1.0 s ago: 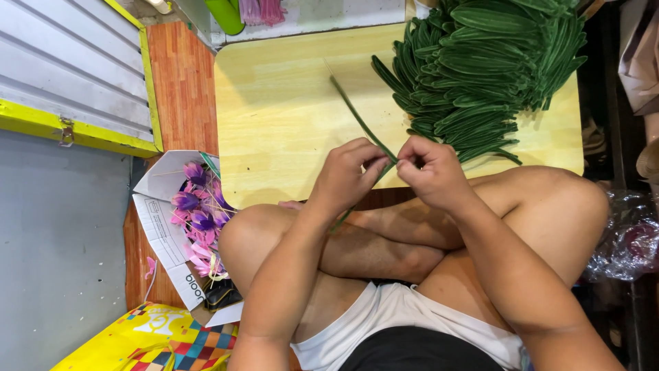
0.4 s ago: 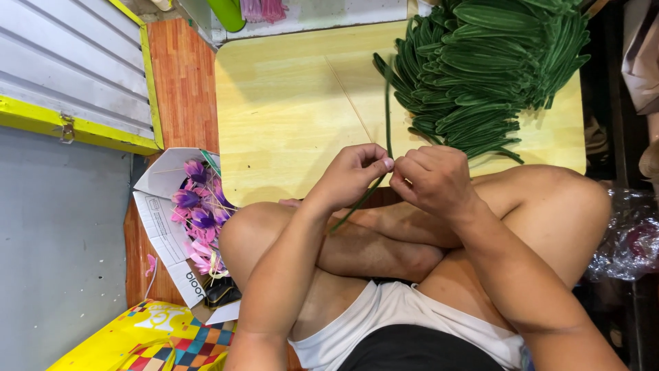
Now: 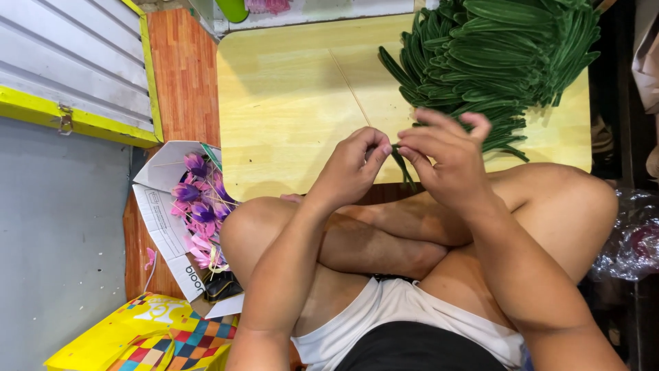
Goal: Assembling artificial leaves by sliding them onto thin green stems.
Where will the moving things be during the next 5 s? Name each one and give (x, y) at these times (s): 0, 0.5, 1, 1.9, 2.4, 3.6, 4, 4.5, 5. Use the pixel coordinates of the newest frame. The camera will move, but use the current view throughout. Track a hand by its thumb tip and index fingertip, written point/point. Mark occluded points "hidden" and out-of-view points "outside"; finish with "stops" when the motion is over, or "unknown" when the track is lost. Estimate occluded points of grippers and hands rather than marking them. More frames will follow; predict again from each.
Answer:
green pipe-cleaner leaf: (399, 163) (392, 173) (414, 181) (379, 136) (371, 128) (376, 137) (368, 153) (365, 151) (371, 144)
left hand: (387, 145)/(387, 149) (388, 140)/(386, 138) (385, 146)/(388, 137) (346, 112)/(347, 107) (342, 111)/(309, 78) (386, 144)/(397, 122) (382, 151)/(384, 155) (381, 148)/(383, 152) (384, 137)/(388, 140)
right hand: (400, 143)/(402, 145) (396, 140)/(394, 138) (394, 154)/(387, 153) (405, 149)/(400, 153) (403, 142)/(400, 153) (404, 137)/(404, 136) (392, 151)/(392, 145) (405, 151)/(405, 150) (395, 150)/(394, 147)

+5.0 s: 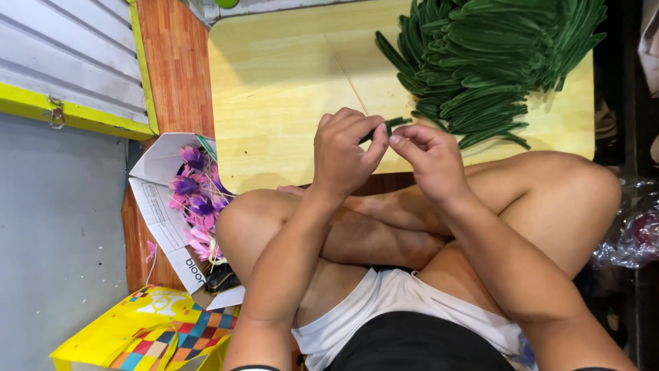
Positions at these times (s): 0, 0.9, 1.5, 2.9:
green pipe-cleaner leaf: (367, 135) (369, 147) (367, 150) (362, 124)
left hand: (380, 128)/(384, 131) (386, 139)/(391, 142) (384, 143)/(386, 148) (336, 101)/(340, 96)
right hand: (392, 141)/(391, 138) (392, 136)/(396, 139) (391, 141)/(393, 139) (392, 148)/(394, 171)

